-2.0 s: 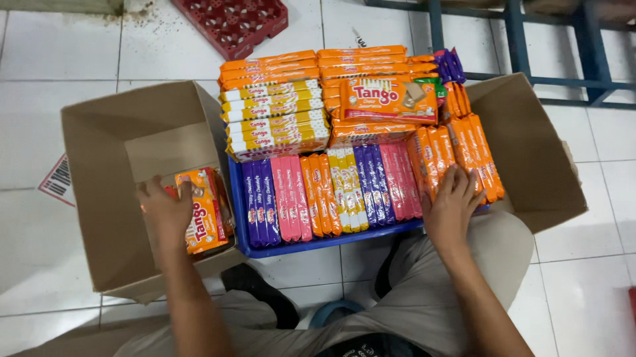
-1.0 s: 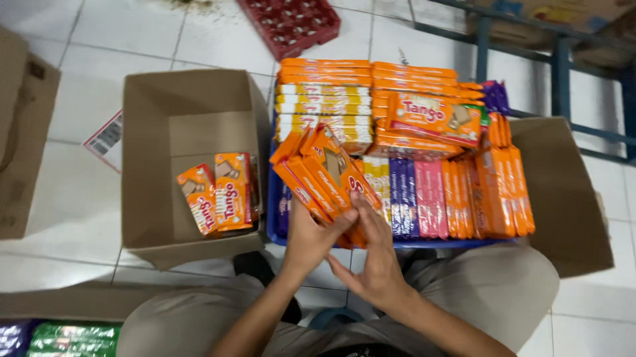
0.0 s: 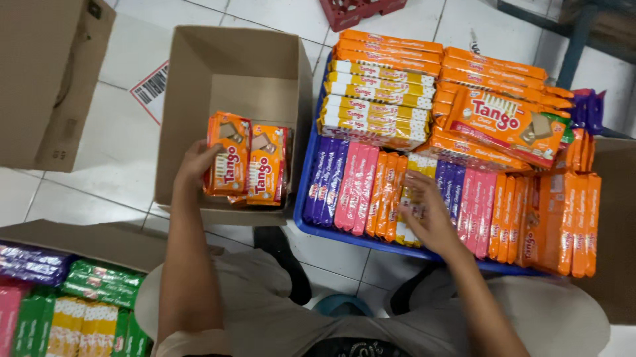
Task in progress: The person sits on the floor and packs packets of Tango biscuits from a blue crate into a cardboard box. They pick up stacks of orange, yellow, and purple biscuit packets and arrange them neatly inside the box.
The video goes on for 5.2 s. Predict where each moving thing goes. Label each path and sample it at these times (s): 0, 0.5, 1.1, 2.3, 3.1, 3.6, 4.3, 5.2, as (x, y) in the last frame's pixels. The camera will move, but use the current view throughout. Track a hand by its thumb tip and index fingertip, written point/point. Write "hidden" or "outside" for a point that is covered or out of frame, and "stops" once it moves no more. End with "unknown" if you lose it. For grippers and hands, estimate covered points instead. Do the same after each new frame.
stack of orange Tango packets: (229, 154) (228, 157) (233, 166) stops
stack of orange Tango packets: (566, 223) (566, 223) (564, 218) (194, 134) (220, 148) (210, 94) (220, 70) (219, 72)
left hand: (229, 147)/(216, 144) (220, 150)/(226, 154) (228, 132)/(189, 135) (156, 144)/(142, 128) (211, 172)/(191, 166) (203, 145)/(191, 122) (225, 166)/(223, 145) (216, 162)/(217, 142)
right hand: (400, 208)/(405, 180) (516, 195)/(549, 178) (572, 232)/(612, 219) (396, 256)/(414, 239) (328, 276)/(325, 261) (192, 120)/(224, 102) (233, 88)/(225, 59) (235, 72)/(228, 68)

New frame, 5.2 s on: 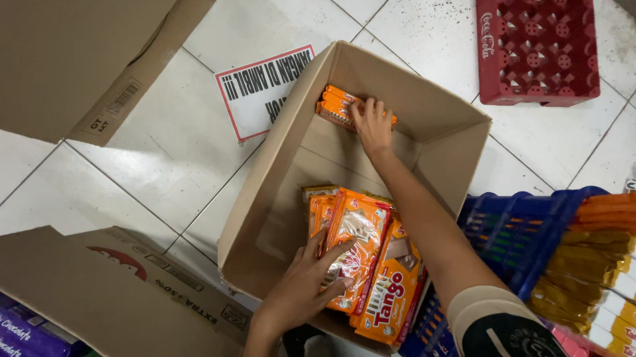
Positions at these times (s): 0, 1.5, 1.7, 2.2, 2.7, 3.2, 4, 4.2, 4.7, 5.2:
stack of orange Tango packets: (355, 246) (312, 229) (336, 171) (341, 135) (335, 131) (318, 136) stops
stack of orange Tango packets: (320, 213) (320, 213) (320, 213) (320, 213) (320, 213) (328, 232) (353, 165) (342, 157) (325, 151) (323, 151)
left hand: (349, 280)/(354, 240) (321, 252)/(279, 205) (326, 246)/(280, 202) (330, 261)/(311, 237) (332, 273)/(309, 245) (325, 253)/(302, 225) (311, 242)/(285, 212) (327, 270)/(319, 234) (329, 269)/(318, 239) (329, 276)/(328, 252)
right hand: (367, 115)/(361, 107) (337, 246)/(318, 201) (355, 196)/(355, 149) (350, 158)/(359, 127) (340, 153)/(351, 121) (323, 214)/(319, 178) (360, 180)/(369, 135) (346, 181)/(359, 135) (336, 175)/(341, 146) (335, 170)/(339, 138)

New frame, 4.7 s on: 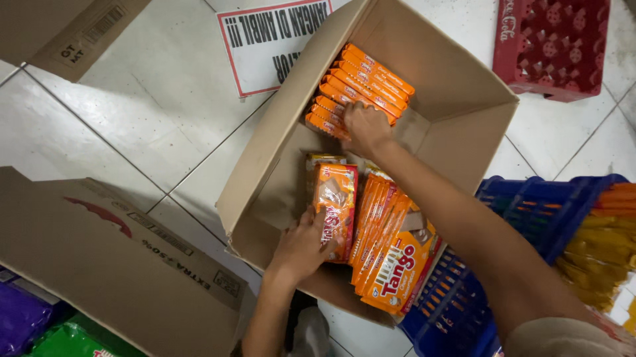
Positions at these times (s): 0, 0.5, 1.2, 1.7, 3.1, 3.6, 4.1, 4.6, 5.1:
stack of yellow Tango packets: (324, 160) (324, 160) (324, 160) (324, 160) (321, 181) (338, 129) (441, 129) (415, 149) (415, 141)
left hand: (336, 240)/(324, 209) (337, 247)/(335, 223) (336, 243)/(336, 228) (332, 237)/(310, 216) (334, 257)/(325, 223) (338, 261)/(326, 231) (342, 259)/(325, 232) (350, 265)/(332, 249) (348, 255)/(330, 244)
right hand: (344, 145)/(353, 113) (343, 139)/(353, 104) (315, 181)/(339, 171) (290, 172)/(323, 172) (326, 187)/(336, 157) (353, 134)/(365, 94) (425, 123)/(479, 91) (390, 154)/(432, 137) (400, 139)/(438, 128)

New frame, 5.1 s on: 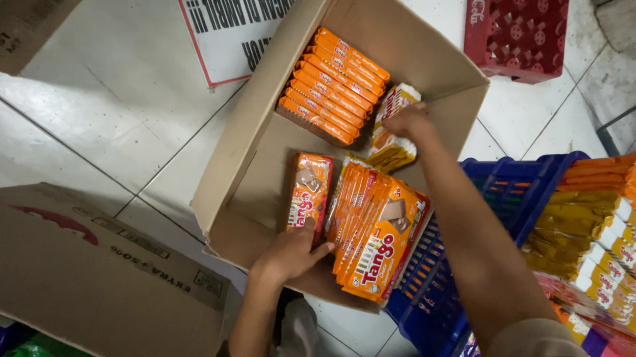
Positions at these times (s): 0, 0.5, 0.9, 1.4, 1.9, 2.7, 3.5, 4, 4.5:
stack of yellow Tango packets: (394, 127) (387, 124) (390, 117) (384, 120) stops
stack of orange Tango packets: (309, 193) (309, 193) (309, 193) (309, 193) (309, 193) (315, 198) (290, 147) (299, 134) (296, 128)
left hand: (333, 245)/(315, 234) (331, 244)/(314, 234) (330, 243)/(312, 232) (330, 242)/(312, 230) (330, 241)/(313, 230) (296, 228)/(282, 201) (292, 218)/(282, 209) (308, 227)/(295, 218) (339, 238)/(322, 238)
right hand: (378, 126)/(415, 112) (363, 130)/(391, 126) (372, 119)/(417, 115) (363, 117)/(397, 115) (367, 114)/(400, 113) (306, 187)/(303, 189) (307, 173)/(315, 142) (316, 144)/(320, 132) (301, 164)/(318, 120)

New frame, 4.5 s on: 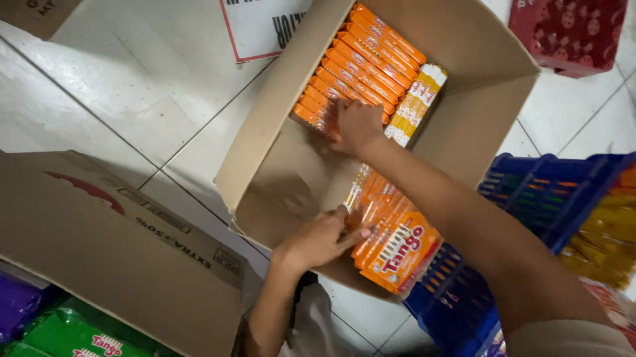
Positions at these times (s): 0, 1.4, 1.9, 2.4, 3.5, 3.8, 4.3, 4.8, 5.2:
stack of orange Tango packets: (324, 111) (347, 142) stops
stack of orange Tango packets: (399, 248) (325, 185) (312, 160) (318, 144) (321, 161) stops
stack of orange Tango packets: hidden (410, 241) (410, 241) (410, 241) (404, 239) (405, 238) (410, 318) hidden (390, 239)
left hand: (366, 229)/(346, 227) (296, 188)/(262, 160) (290, 185)/(264, 166) (303, 185)/(281, 168) (315, 190)/(296, 171) (316, 190)/(297, 171) (368, 261)/(347, 182) (339, 225)/(328, 185) (324, 207)/(301, 158)
right hand: (325, 149)/(346, 104) (321, 198)/(336, 148) (318, 177)/(326, 137) (326, 151)/(317, 120) (415, 217)/(390, 194) (422, 228)/(390, 198) (392, 232)/(370, 187) (384, 161)/(405, 101) (344, 198)/(362, 149)

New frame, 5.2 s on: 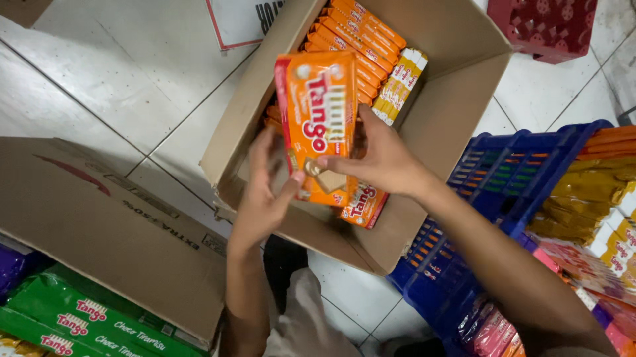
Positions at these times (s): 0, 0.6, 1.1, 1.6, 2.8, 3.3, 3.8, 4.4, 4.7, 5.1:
stack of orange Tango packets: (318, 127) (275, 174) (274, 152) (278, 150) stops
stack of orange Tango packets: (365, 203) (365, 203) (365, 203) (365, 203) (343, 178) (328, 146) (292, 181) (257, 178) (258, 171) (286, 191)
left hand: (300, 175)/(277, 130) (248, 159)/(233, 154) (250, 159)/(237, 153) (257, 157)/(245, 150) (322, 180)/(301, 142) (319, 185)/(299, 139) (284, 189)/(268, 139) (260, 156)/(236, 139) (263, 156)/(240, 141) (278, 159)/(257, 141)
right hand: (319, 165)/(338, 121) (296, 188)/(296, 162) (288, 171)/(269, 151) (283, 182)/(273, 143) (344, 185)/(350, 152) (370, 158)/(354, 110) (307, 220)/(311, 178) (273, 203)/(284, 169) (270, 206)/(275, 184) (330, 154)/(348, 142)

